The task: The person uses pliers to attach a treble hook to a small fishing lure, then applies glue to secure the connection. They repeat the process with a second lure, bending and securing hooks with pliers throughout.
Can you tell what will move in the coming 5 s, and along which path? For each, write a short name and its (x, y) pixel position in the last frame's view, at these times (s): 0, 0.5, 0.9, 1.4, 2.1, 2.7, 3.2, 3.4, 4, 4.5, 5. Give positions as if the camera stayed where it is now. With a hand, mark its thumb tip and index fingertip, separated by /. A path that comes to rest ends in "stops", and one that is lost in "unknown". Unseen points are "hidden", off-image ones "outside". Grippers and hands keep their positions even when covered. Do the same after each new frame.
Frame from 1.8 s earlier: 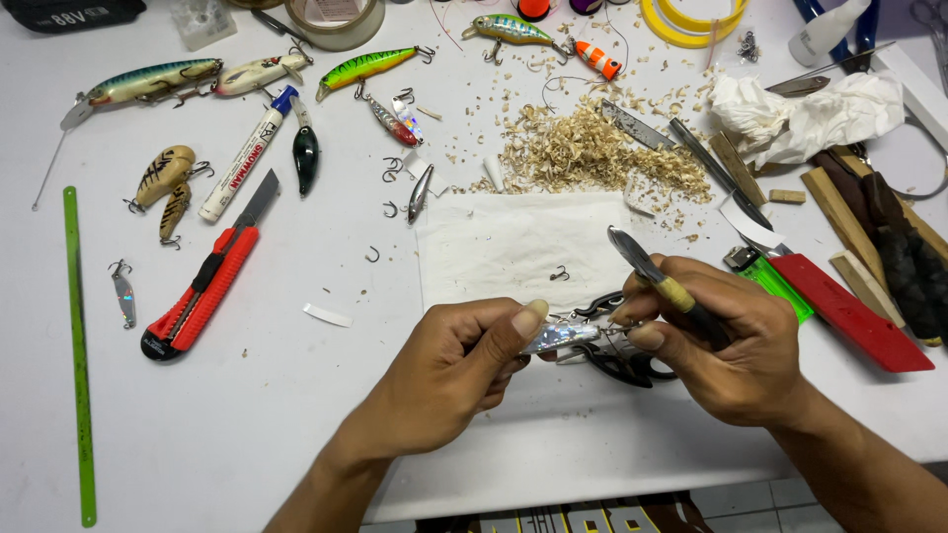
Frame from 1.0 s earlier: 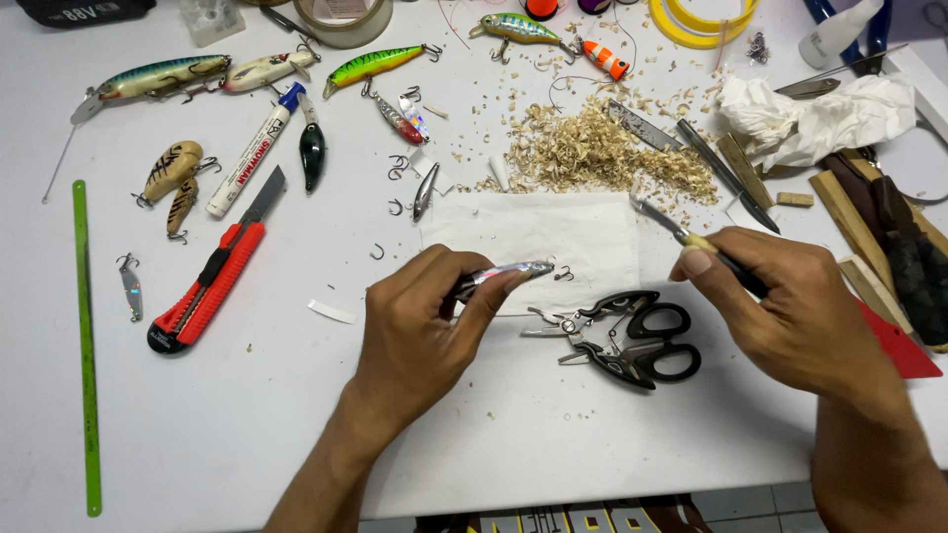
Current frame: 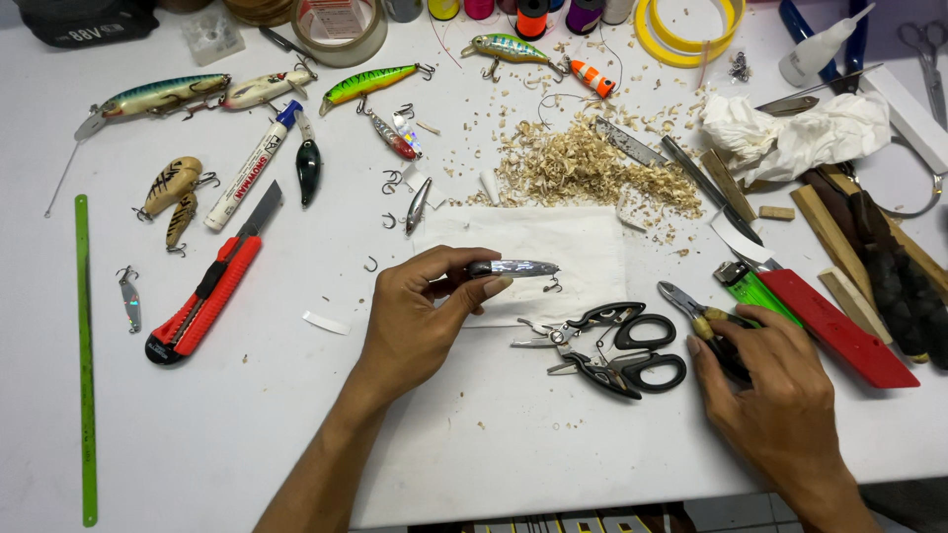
silver holographic fishing lure: (512, 268) (449, 243) (461, 249) (500, 254) (502, 244) (520, 251) stops
side cutters with taped black handles: (708, 324) (663, 353) stops
small treble hook: (552, 286) (552, 286) (571, 272) (595, 255) (591, 257) (591, 262) (566, 283) (551, 295) (527, 304) (508, 311) (522, 322)
black-handled split ring pliers: (584, 345) (584, 345) (584, 345) (584, 345) (584, 345) (584, 345) (584, 345) (584, 345) (584, 345) (584, 345) (596, 362)
left hand: (503, 282)/(500, 261) (436, 241)/(433, 238) (451, 240)/(446, 231) (486, 258)/(480, 248) (479, 239)/(486, 244) (492, 246)/(483, 244) (559, 317)/(543, 274) (559, 319)/(550, 290) (535, 307)/(542, 304) (475, 313)/(483, 326) (515, 332)/(512, 333)
right hand: (697, 339)/(711, 322) (629, 282)/(630, 268) (558, 294)/(546, 283) (610, 259)/(606, 249) (608, 265)/(603, 253) (604, 269)/(603, 258) (590, 281)/(577, 273) (579, 293)/(563, 284) (572, 309)/(543, 290) (644, 350)/(634, 306) (595, 401)/(580, 324)

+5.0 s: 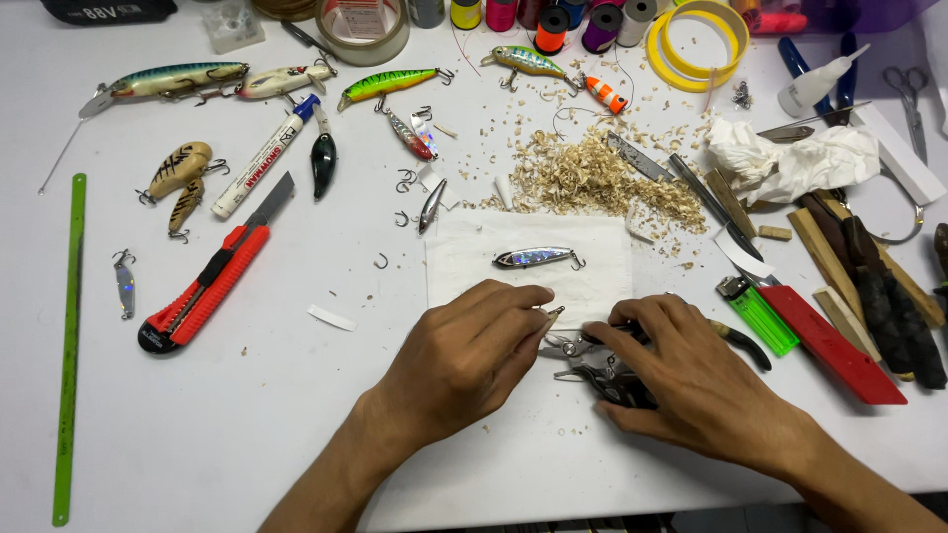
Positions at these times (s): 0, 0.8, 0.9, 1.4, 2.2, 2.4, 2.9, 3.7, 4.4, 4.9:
small treble hook: (555, 311) (526, 304) (533, 307) (541, 327) (560, 326) (565, 325) (567, 325) (570, 324) (576, 321) (580, 317)
black-handled split ring pliers: (604, 366) (603, 374) (600, 374) (596, 384) (595, 380) (599, 380) (600, 382) (603, 377) (607, 371) (610, 369)
left hand: (540, 326)/(536, 327) (512, 310)/(510, 311) (519, 314)/(518, 318) (533, 327)/(532, 334) (550, 334)/(541, 342) (551, 336)/(544, 342) (553, 334)/(542, 343) (556, 334)/(547, 342) (559, 323)/(545, 337) (564, 322)/(555, 334)
right hand: (601, 405)/(590, 328) (623, 382)/(557, 356) (605, 378)/(553, 359) (604, 387)/(561, 410) (599, 381)/(558, 408) (604, 383)/(561, 410) (602, 385)/(560, 412) (603, 382)/(563, 405) (606, 381)/(562, 396) (606, 375)/(569, 392)

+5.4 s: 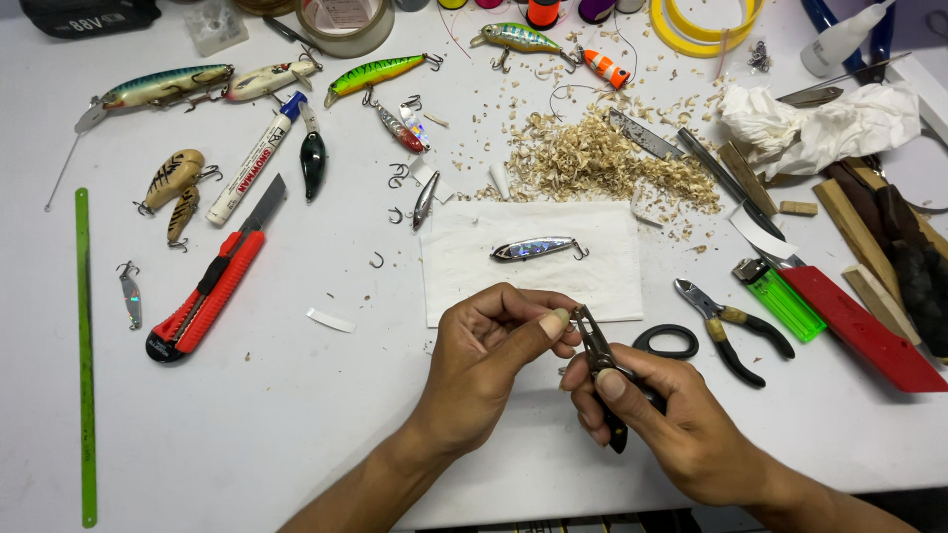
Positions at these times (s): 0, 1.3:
black-handled split ring pliers: (604, 370) (624, 379)
right hand: (604, 375)/(568, 393) (622, 384)/(583, 399)

